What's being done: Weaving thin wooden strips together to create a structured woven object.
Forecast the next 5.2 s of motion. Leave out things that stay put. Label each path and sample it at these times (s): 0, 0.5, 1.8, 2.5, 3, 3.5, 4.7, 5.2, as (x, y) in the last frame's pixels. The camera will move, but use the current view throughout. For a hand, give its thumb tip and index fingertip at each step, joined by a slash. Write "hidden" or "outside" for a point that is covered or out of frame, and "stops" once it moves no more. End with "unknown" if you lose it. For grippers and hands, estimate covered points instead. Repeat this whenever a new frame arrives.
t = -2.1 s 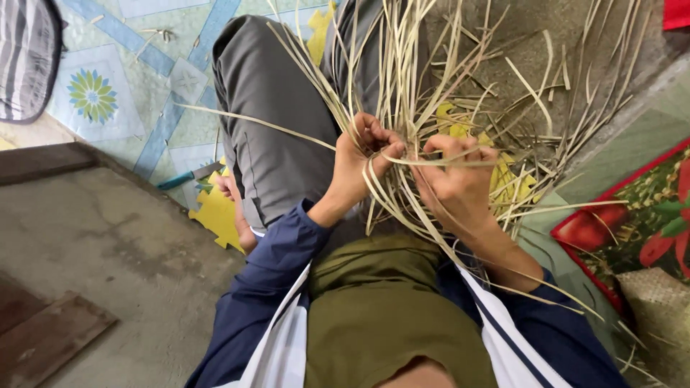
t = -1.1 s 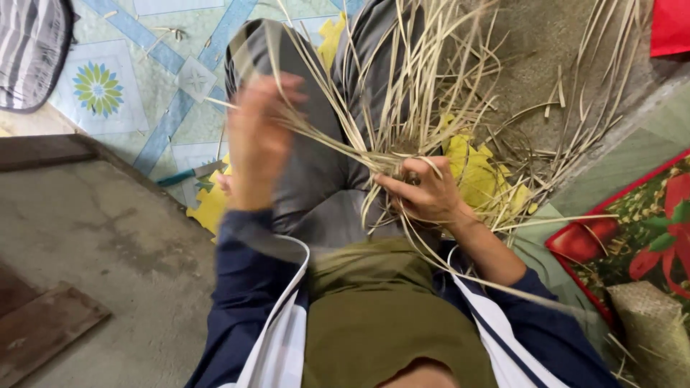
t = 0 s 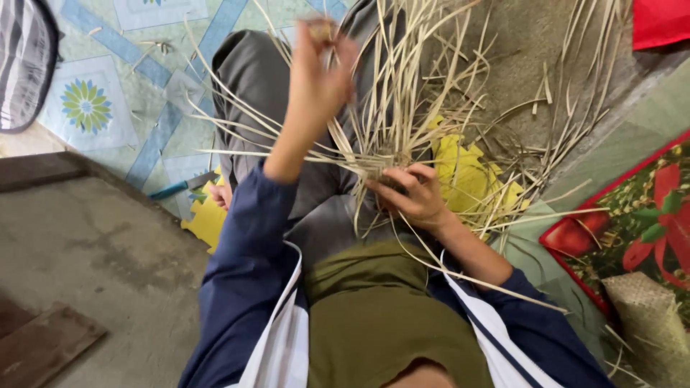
partly woven bundle of strips: (390, 164) (390, 162) (406, 156) (405, 160) (404, 163) (405, 161) stops
left hand: (349, 50)/(323, 22) (387, 156)/(383, 155) (407, 158)/(404, 156) (402, 162)/(398, 161) (403, 159)/(394, 163) (401, 156)/(396, 155) (400, 160)/(399, 159) (405, 165)/(403, 156)
right hand: (378, 188)/(369, 181) (381, 194)/(379, 183) (410, 144)/(424, 144) (407, 172)/(404, 165) (411, 180)/(415, 179) (406, 176)/(414, 179) (406, 176)/(407, 172) (403, 160)/(405, 158)

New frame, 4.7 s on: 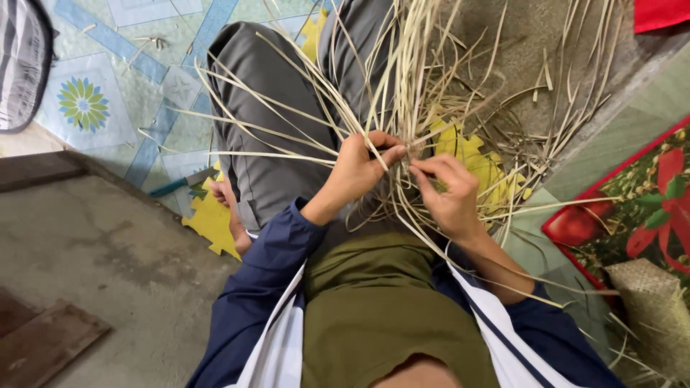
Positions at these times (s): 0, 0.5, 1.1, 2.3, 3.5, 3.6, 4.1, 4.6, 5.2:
left hand: (403, 152)/(401, 151) (408, 157)/(405, 148) (401, 155)/(399, 151) (403, 160)/(397, 147) (406, 160)/(394, 138) (405, 162)/(394, 139) (405, 168)/(404, 161) (407, 164)/(402, 157) (403, 164)/(402, 155)
right hand: (409, 169)/(410, 164) (405, 152)/(407, 150) (410, 138)/(410, 137) (419, 172)/(414, 161) (404, 137)/(409, 140) (404, 130)/(414, 138) (411, 146)/(420, 133) (407, 183)/(401, 176) (416, 158)/(423, 151)

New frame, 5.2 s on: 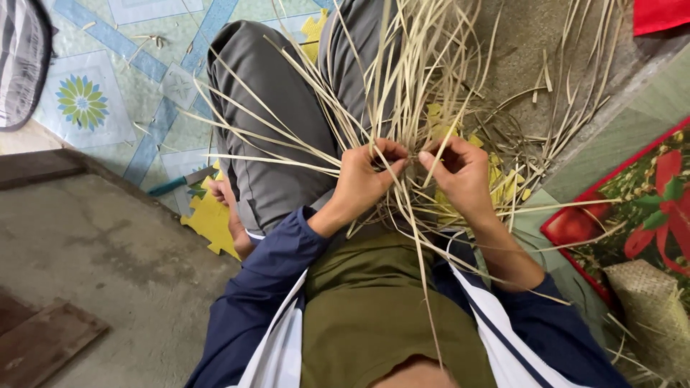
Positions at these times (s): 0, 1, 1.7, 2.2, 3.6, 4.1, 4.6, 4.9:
partly woven bundle of strips: (411, 160) (404, 159) (400, 161) (405, 159) (418, 112) (395, 144) stops
left hand: (407, 164)/(406, 155) (401, 166)/(405, 156) (401, 161)/(390, 143) (408, 164)/(396, 143) (403, 100)/(392, 77) (390, 152)/(389, 141) (386, 142)/(378, 131) (382, 143)/(387, 132)
right hand: (420, 158)/(426, 152) (406, 156)/(410, 150) (409, 172)/(404, 168) (409, 154)/(413, 153) outside (400, 148)/(403, 136) (418, 202)/(423, 198) (566, 178)/(619, 164)

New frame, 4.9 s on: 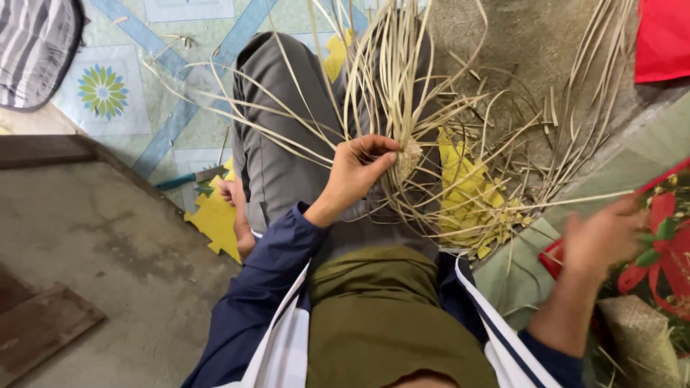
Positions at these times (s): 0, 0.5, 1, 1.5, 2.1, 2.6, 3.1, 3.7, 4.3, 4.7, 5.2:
partly woven bundle of strips: (405, 157) (405, 162) (403, 164) (407, 165) (402, 167) (399, 171) (403, 175) stops
left hand: (392, 158)/(398, 148) (406, 166)/(402, 156) (405, 166)/(402, 161) (404, 168)/(399, 161) (404, 168)/(393, 161) (397, 167)/(382, 147) (397, 168)/(381, 151) (398, 174)/(384, 157) (403, 175)/(392, 162) (400, 177)/(389, 156) (396, 181)/(402, 170)
right hand: (564, 205)/(614, 194) (398, 155)/(409, 150) (394, 153)/(399, 151) (412, 162)/(414, 153) (406, 165)/(410, 161) (398, 161)/(412, 167) (413, 192)/(415, 177) (410, 188)/(421, 176) (410, 178)/(413, 179) (413, 166)/(417, 163) (410, 177)/(413, 175)

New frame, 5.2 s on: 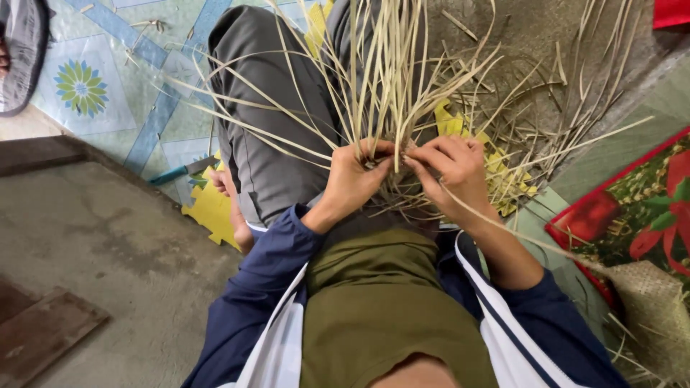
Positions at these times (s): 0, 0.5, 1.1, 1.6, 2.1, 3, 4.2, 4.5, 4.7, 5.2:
right hand: (406, 159)/(408, 156) (407, 200)/(407, 200) (464, 148)/(456, 140) (403, 162)/(407, 156) (401, 161)/(406, 154) (397, 155)/(403, 151) (436, 152)/(463, 127) (404, 158)/(407, 145) (400, 153)/(407, 143) (401, 157)/(408, 150)

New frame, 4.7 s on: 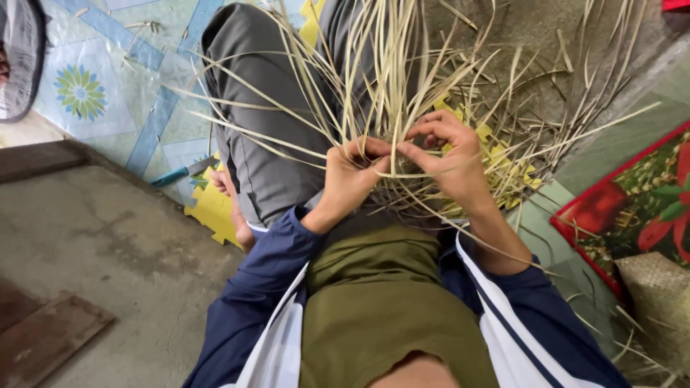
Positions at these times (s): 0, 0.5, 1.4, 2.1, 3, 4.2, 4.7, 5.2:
partly woven bundle of strips: (395, 157) (397, 157) (392, 157) (391, 164) (393, 162) (389, 139) (402, 134) (398, 131)
left hand: (396, 161)/(390, 155) (397, 162)/(390, 158) (396, 157)/(387, 153) (391, 159)/(374, 148) (399, 164)/(382, 146) (401, 137)/(396, 132) (406, 131)/(403, 117) (406, 133)/(404, 116)
right hand: (399, 146)/(406, 137) (400, 151)/(407, 143) (401, 160)/(400, 162) (398, 178)/(398, 165) (398, 158)/(398, 156) (392, 136)/(377, 123) (519, 80)/(491, 43) (592, 238)/(525, 145)

